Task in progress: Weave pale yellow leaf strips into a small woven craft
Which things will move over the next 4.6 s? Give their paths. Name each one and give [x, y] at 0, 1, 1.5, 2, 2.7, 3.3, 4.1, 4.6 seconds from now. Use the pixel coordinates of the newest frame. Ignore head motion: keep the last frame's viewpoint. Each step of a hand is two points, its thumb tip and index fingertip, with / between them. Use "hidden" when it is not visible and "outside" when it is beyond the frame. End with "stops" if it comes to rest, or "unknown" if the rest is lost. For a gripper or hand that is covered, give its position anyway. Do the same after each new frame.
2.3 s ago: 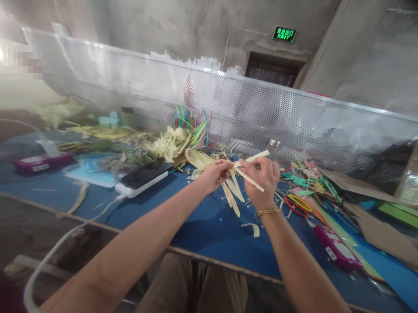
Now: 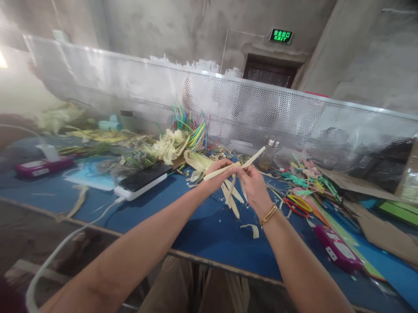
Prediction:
pale yellow woven leaf strips: [238, 168] [227, 165] [233, 168] [230, 168] [230, 168] [232, 167] [235, 167] [237, 166]
left hand: [238, 170]/[237, 167] [228, 160]/[225, 159] [231, 162]/[232, 166] [230, 161]/[228, 163] [229, 162]/[231, 162] [231, 162]/[231, 161] [236, 166]/[236, 163] [236, 168]/[237, 163]
right hand: [237, 168]/[238, 171] [233, 175]/[227, 171] [242, 166]/[238, 175] [234, 171]/[230, 177] [234, 171]/[231, 177] [236, 171]/[232, 177] [237, 170]/[235, 175] [238, 170]/[237, 174]

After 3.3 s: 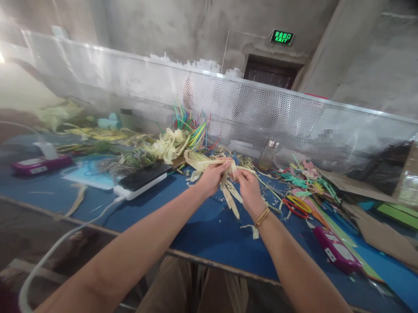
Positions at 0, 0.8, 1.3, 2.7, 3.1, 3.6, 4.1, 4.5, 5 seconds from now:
pale yellow woven leaf strips: [233, 168] [236, 167] [238, 167] [237, 168] [233, 166] [240, 171] [241, 181] [239, 178] [237, 171]
left hand: [232, 162]/[232, 162] [236, 167]/[237, 163] [237, 169]/[238, 164] [237, 170]/[234, 170] [232, 163]/[230, 164] [239, 172]/[238, 172] [244, 178]/[243, 177] [244, 177]/[242, 185] [236, 170]/[240, 176]
right hand: [236, 171]/[232, 177] [238, 171]/[236, 175] [239, 170]/[237, 174] [240, 170]/[239, 177] [238, 170]/[237, 173] [246, 165]/[243, 171] [263, 161]/[262, 167] [265, 161]/[264, 167] [259, 160]/[251, 168]

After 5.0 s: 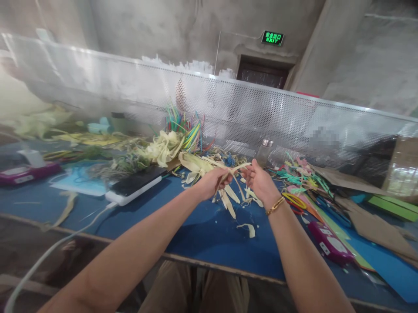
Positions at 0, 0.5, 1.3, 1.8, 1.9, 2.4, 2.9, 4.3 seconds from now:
pale yellow woven leaf strips: [232, 171] [228, 170] [233, 180] [238, 186] [238, 186] [232, 172] [235, 174] [225, 166]
left hand: [231, 171]/[234, 175] [231, 171]/[227, 175] [237, 182]/[237, 188] [241, 188]/[241, 192] [241, 189]/[243, 192] [233, 174]/[236, 173] [235, 178]/[237, 183] [227, 167]/[222, 166]
right hand: [253, 160]/[245, 168] [233, 176]/[235, 181] [232, 175]/[231, 179] [238, 168]/[240, 171] [238, 168]/[239, 171] [239, 174]/[239, 178] [242, 172]/[240, 178] [228, 175]/[230, 182]

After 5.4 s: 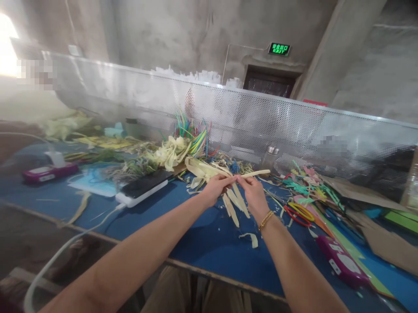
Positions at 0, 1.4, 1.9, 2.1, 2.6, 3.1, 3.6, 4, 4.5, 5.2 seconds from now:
pale yellow woven leaf strips: [236, 177] [238, 180] [238, 182] [239, 182] [238, 189] [239, 185] [237, 184] [236, 178] [234, 179] [237, 184]
left hand: [237, 178]/[233, 184] [239, 182]/[237, 186] [239, 187]/[236, 188] [240, 183]/[241, 184] [240, 194]/[238, 195] [239, 187]/[238, 189] [239, 189]/[235, 189] [237, 182]/[233, 184] [236, 178]/[232, 181] [239, 188]/[236, 185]
right hand: [239, 176]/[236, 179] [240, 176]/[238, 181] [240, 176]/[240, 183] [251, 171]/[251, 179] [237, 182]/[231, 187] [241, 176]/[244, 180] [237, 179]/[239, 185] [243, 175]/[243, 176] [238, 181]/[237, 183] [240, 179]/[238, 186]

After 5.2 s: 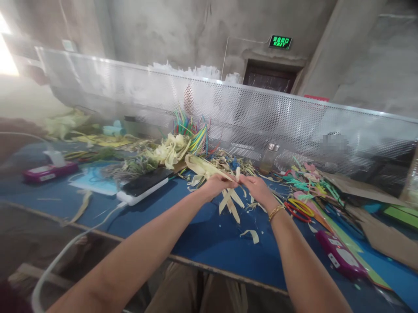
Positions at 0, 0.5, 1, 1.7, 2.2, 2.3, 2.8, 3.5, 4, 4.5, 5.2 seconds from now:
pale yellow woven leaf strips: [237, 182] [238, 185] [236, 181] [234, 177] [231, 175] [231, 175] [243, 178] [252, 172] [236, 177] [236, 176] [232, 174]
right hand: [241, 177]/[239, 184] [256, 168]/[258, 172] [251, 170]/[256, 164] [236, 180]/[235, 181] [233, 180]/[234, 186] [235, 179]/[235, 185] [243, 173]/[242, 176] [253, 169]/[252, 170] [240, 177]/[241, 170] [238, 178]/[239, 177] [234, 180]/[234, 176]

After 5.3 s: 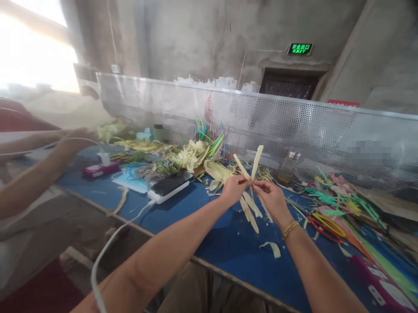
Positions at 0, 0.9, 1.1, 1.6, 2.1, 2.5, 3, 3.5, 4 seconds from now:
pale yellow woven leaf strips: [251, 182] [248, 185] [250, 184] [248, 186] [251, 189] [248, 191] [252, 186] stops
right hand: [254, 187]/[253, 183] [251, 189]/[252, 190] [253, 188]/[254, 189] [251, 189]/[252, 190] [254, 190]/[255, 192] [254, 192]/[254, 194] [256, 188]/[254, 188] [258, 184]/[258, 187] [263, 181]/[267, 181]

